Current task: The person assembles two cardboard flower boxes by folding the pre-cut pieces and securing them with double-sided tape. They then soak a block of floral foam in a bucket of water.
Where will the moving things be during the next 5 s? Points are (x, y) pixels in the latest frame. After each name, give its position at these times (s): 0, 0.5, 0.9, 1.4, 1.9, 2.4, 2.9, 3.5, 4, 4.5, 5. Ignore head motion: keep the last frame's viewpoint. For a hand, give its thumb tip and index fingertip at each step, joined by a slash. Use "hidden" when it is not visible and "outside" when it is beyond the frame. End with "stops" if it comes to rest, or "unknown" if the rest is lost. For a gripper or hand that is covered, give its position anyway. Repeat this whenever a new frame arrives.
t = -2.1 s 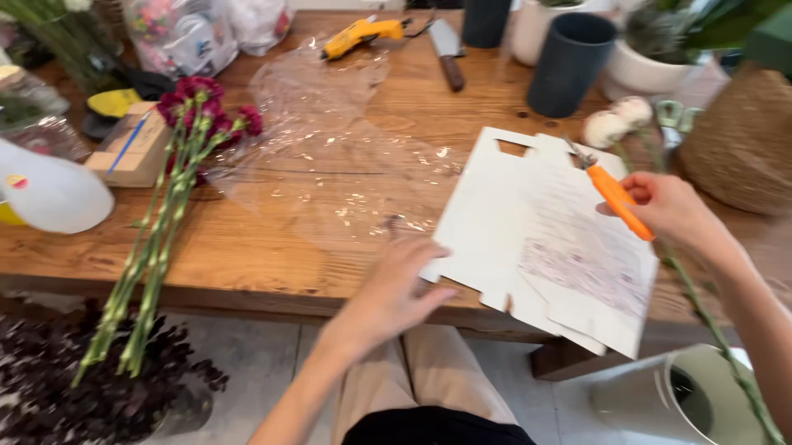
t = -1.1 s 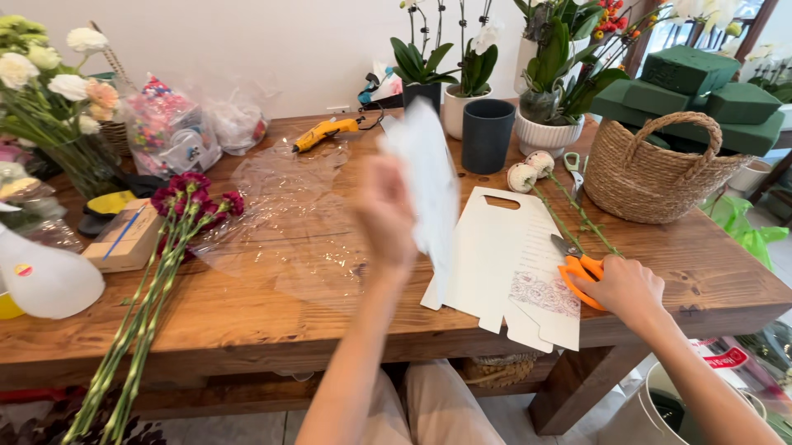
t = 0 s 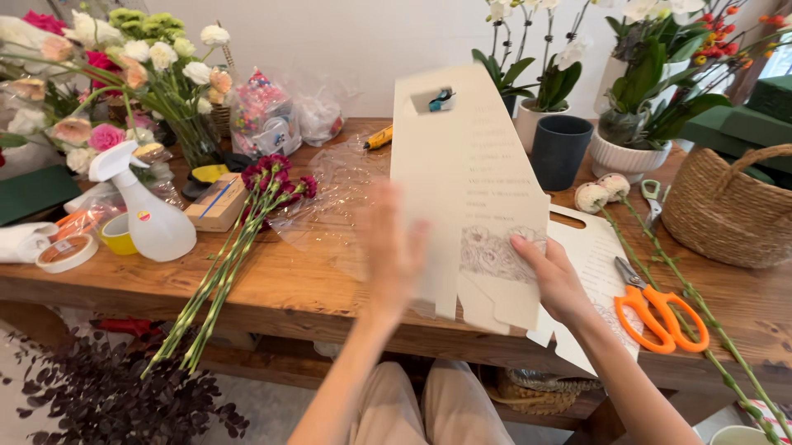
white printed cardboard flower box: (465, 204) (415, 221) (416, 229) (411, 201) (404, 225) (403, 228) (429, 221) (430, 239) (429, 239) (459, 180) (430, 192)
left hand: (427, 224)/(399, 188) (375, 242)/(369, 221) (356, 247)/(357, 224) (407, 258)/(404, 232) (416, 272)/(419, 261) (455, 247)/(455, 241) (403, 201)/(334, 161) (369, 189)/(366, 188) (338, 158)/(339, 159) (432, 223)/(379, 187) (417, 242)/(386, 196)
right hand: (513, 238)/(511, 239) (398, 304)/(397, 249) (474, 211)/(467, 212) (467, 209)/(459, 210) (456, 210)/(451, 207) (424, 270)/(443, 215) (473, 251)/(467, 257) (494, 272)/(488, 271) (497, 268)/(491, 262) (496, 238)/(495, 234) (476, 243)/(486, 190)

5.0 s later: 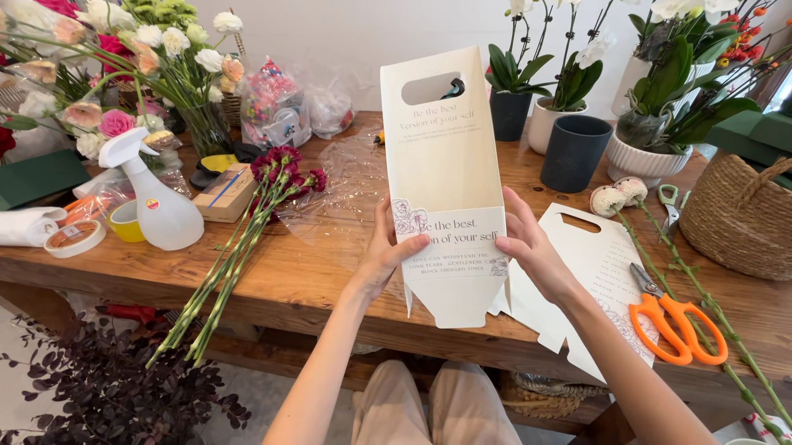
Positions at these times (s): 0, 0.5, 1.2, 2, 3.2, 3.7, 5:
white printed cardboard flower box: (445, 192) (469, 221) (443, 217) (464, 212) (446, 210) (456, 205) (449, 204)
left hand: (431, 242)/(398, 194) (441, 301)/(413, 197) (404, 239)/(382, 181) (433, 268)/(403, 182) (430, 226)/(367, 180) (426, 234)/(403, 187) (428, 236)/(425, 211)
right hand: (493, 246)/(502, 191) (523, 208)/(484, 223) (483, 229)/(480, 196) (485, 232)/(488, 203) (490, 213)/(454, 221) (464, 256)/(484, 201) (504, 225)/(518, 189)

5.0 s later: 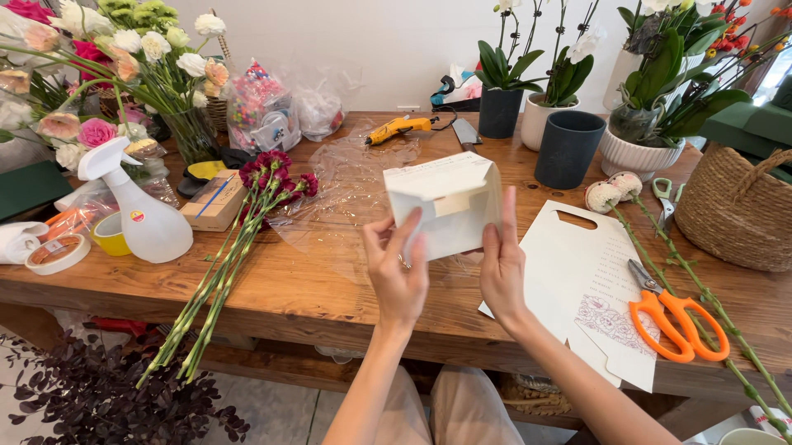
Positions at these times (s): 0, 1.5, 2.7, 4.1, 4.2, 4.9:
white printed cardboard flower box: (443, 208) (447, 213) (455, 217) (452, 228) (453, 228) (457, 220)
left hand: (423, 241)/(419, 216) (413, 215)/(410, 193) (406, 222)/(426, 193) (443, 237)/(425, 201) (440, 235)/(424, 201) (435, 228)/(426, 191)
right hand: (499, 228)/(513, 191) (483, 204)/(509, 245) (479, 205)/(488, 181) (473, 215)/(476, 187) (475, 215)/(477, 188) (500, 204)/(493, 184)

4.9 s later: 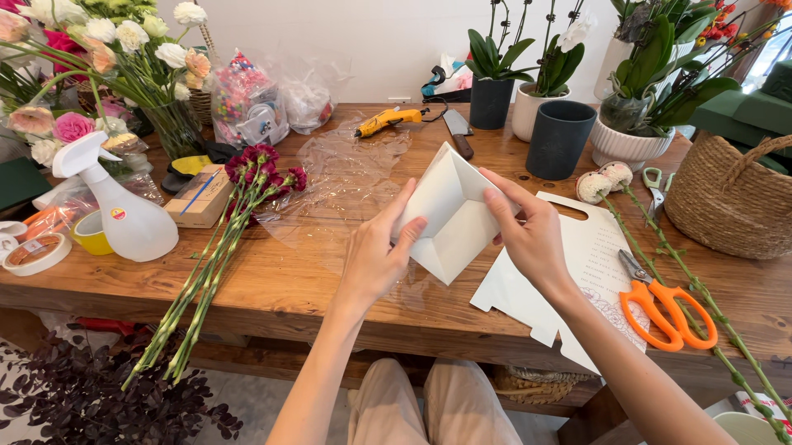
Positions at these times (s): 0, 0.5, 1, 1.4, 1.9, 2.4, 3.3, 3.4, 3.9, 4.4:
white printed cardboard flower box: (448, 213) (440, 212) (429, 196) (440, 150) (425, 197) (419, 203) (423, 208) stops
white printed cardboard flower box: (569, 274) (569, 274) (569, 274) (569, 274) (569, 274) (569, 274) (576, 276) (575, 281) (581, 279) (601, 215)
left hand: (425, 222)/(415, 184) (410, 209)/(407, 187) (415, 206)/(414, 182) (413, 262)/(423, 234) (424, 226)/(443, 218) (448, 291)/(431, 279) (541, 283)/(519, 250) (534, 273)/(512, 247) (528, 261)/(514, 240) (523, 234)/(514, 225)
right hand: (491, 196)/(484, 175) (484, 204)/(476, 178) (504, 197)/(488, 171) (464, 245)/(483, 183) (447, 301)/(472, 201) (447, 302)/(456, 213) (614, 313)/(632, 276) (624, 309)/(631, 276) (625, 314)/(643, 275) (732, 259)/(686, 244)

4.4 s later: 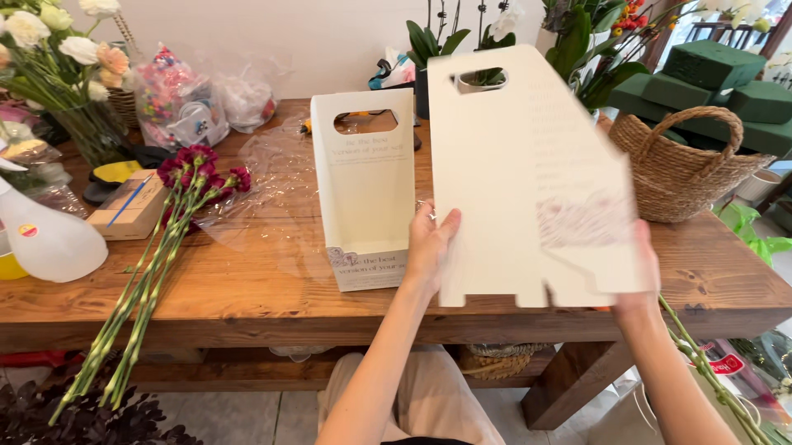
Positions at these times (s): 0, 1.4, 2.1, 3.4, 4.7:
white printed cardboard flower box: (530, 185) (506, 266) (506, 256) (541, 243) (534, 269)
left hand: (465, 211)/(457, 203) (445, 188)/(452, 166) (519, 309)/(513, 298) (525, 225)/(500, 214) (450, 145)/(458, 148)
right hand: (643, 218)/(608, 209) (492, 232)/(517, 260) (509, 229)/(507, 215) (593, 300)/(560, 270) (598, 311)/(570, 299)

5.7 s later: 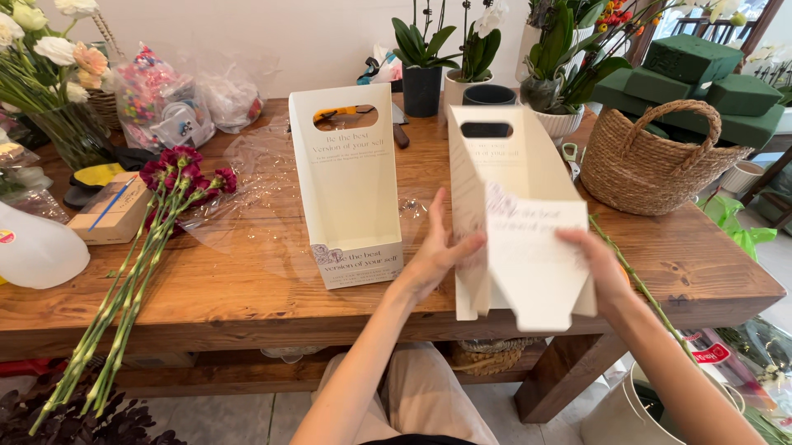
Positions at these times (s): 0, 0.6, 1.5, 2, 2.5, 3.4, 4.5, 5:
white printed cardboard flower box: (517, 216) (523, 219) (521, 221) (504, 228) (489, 226) (492, 212) (501, 216) (508, 207)
left hand: (499, 244)/(448, 193) (508, 277)/(492, 197) (503, 271)/(480, 198) (459, 241)/(459, 188) (464, 250)/(446, 178) (454, 238)/(460, 184) (475, 279)/(437, 173) (494, 252)/(440, 174)
right hand: (557, 239)/(550, 236) (569, 214)/(549, 221) (565, 198)/(542, 215) (544, 205)/(521, 213) (537, 265)/(528, 180) (534, 216)/(531, 170) (521, 227)/(545, 165) (534, 197)/(525, 203)

